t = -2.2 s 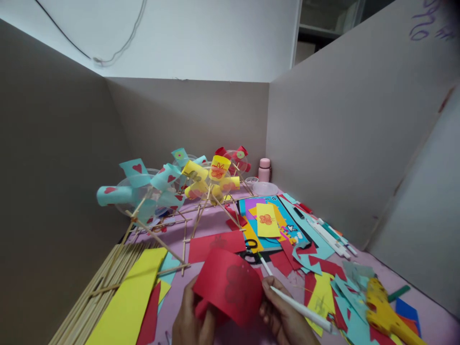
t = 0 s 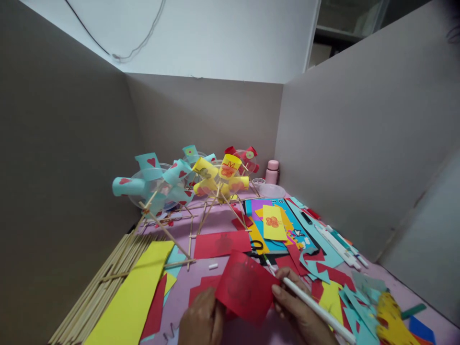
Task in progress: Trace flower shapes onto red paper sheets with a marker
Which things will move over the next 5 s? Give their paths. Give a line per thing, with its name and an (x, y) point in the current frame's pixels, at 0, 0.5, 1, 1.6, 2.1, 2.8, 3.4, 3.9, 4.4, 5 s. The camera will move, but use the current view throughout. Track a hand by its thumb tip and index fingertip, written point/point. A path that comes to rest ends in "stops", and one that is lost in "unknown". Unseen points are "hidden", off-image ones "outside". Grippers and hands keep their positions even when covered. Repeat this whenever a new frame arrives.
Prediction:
white marker with pink tip: (316, 309) (326, 293) (319, 295) (318, 297) (316, 297) (320, 293) (330, 287) (338, 282) (324, 290) (321, 297)
red sheet with traced flower: (246, 288) (252, 319) (248, 305) (247, 308) (246, 305) (248, 298) (266, 265) (275, 247) (246, 251) (233, 259)
red sheet with traced flower: (222, 243) (225, 243) (220, 239) (221, 240) (224, 235) (227, 229) (233, 252) (229, 239) stops
left hand: (220, 301)/(226, 307) (225, 264)/(227, 247) (231, 246)/(227, 240) (230, 249)/(226, 243) (227, 242)/(223, 239) (225, 238)/(222, 234) (233, 252)/(230, 244) (223, 234)/(225, 232) (219, 248)/(217, 257) (210, 241)/(207, 235)
right hand: (273, 287)/(278, 283) (292, 308)/(291, 295) (286, 309)/(284, 294) (285, 312)/(284, 294) (284, 312)/(281, 292) (289, 303)/(286, 289) unknown

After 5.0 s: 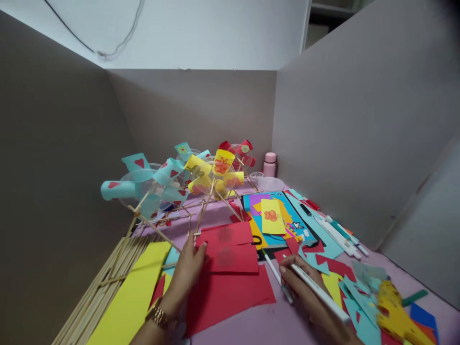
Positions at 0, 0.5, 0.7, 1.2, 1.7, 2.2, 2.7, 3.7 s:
white marker with pink tip: (319, 292) (303, 314) (302, 317) (320, 293) (326, 314) (324, 330) (338, 305) (333, 318)
blank red sheet: (229, 299) (233, 298) (234, 300) (239, 303) (258, 326) (254, 335) (242, 306) (238, 285)
left hand: (207, 240)/(204, 234) (214, 329)/(216, 284) (214, 332)/(220, 294) (203, 327)/(231, 307) (216, 341)/(238, 325) (224, 296)/(228, 293) (205, 285)/(205, 282) (217, 301)/(218, 311)
right hand: (280, 264)/(282, 272) (276, 279)/(274, 285) (275, 282)/(272, 287) (280, 268)/(283, 280) (278, 299)/(285, 293) (278, 308)/(288, 308) (287, 277)/(294, 278) (284, 278)/(296, 283)

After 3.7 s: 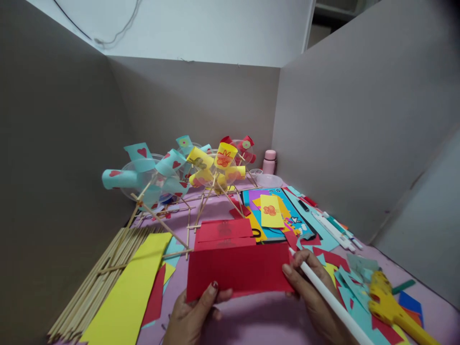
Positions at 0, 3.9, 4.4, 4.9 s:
white marker with pink tip: (331, 300) (280, 286) (276, 291) (325, 278)
blank red sheet: (241, 269) (276, 328) outside (244, 260)
right hand: (285, 264)/(295, 270) (267, 309)/(261, 294) outside/(260, 321) (281, 264)/(289, 265)

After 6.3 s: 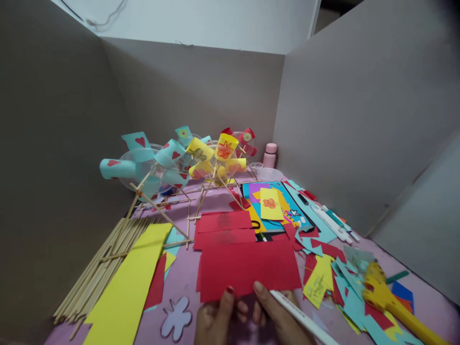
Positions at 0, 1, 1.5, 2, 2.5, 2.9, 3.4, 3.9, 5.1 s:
white marker with pink tip: (302, 317) outside outside outside outside outside outside outside outside
blank red sheet: (248, 269) (251, 344) (248, 339) outside stops
white flower-shaped paper template: (176, 317) (176, 317) (176, 317) (176, 317) (183, 325) outside outside outside outside
right hand: (250, 284)/(252, 325) outside outside outside/(273, 335) outside/(275, 342) outside outside outside outside

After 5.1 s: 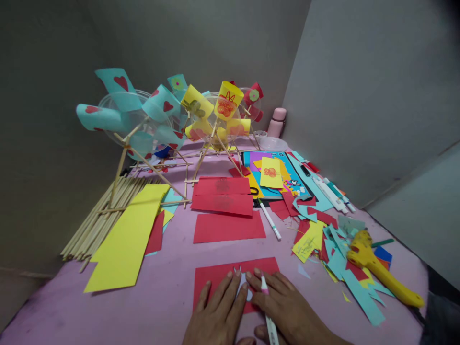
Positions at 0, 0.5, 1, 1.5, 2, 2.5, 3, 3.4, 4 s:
white marker with pink tip: (270, 314) (265, 312) (268, 315) (260, 315) (259, 307) (274, 317) (275, 324) (277, 316) (297, 307)
white flower-shaped paper template: (243, 287) (248, 293) (240, 284) (234, 281) (236, 283) (241, 284) stops
left hand: (253, 337)/(251, 288) (247, 329)/(256, 279) (249, 338)/(245, 301) (249, 342)/(248, 295) (245, 333)/(244, 300) (240, 331)/(244, 296) (209, 329)/(219, 297) (247, 321)/(246, 291) (243, 318)/(246, 291)
right hand: (253, 325)/(247, 298) (248, 329)/(248, 303) (253, 325)/(249, 303) (246, 336)/(233, 297) (246, 320)/(233, 287) (260, 327)/(250, 305) (261, 322)/(247, 307) (263, 315)/(250, 295) (278, 274)/(270, 270)

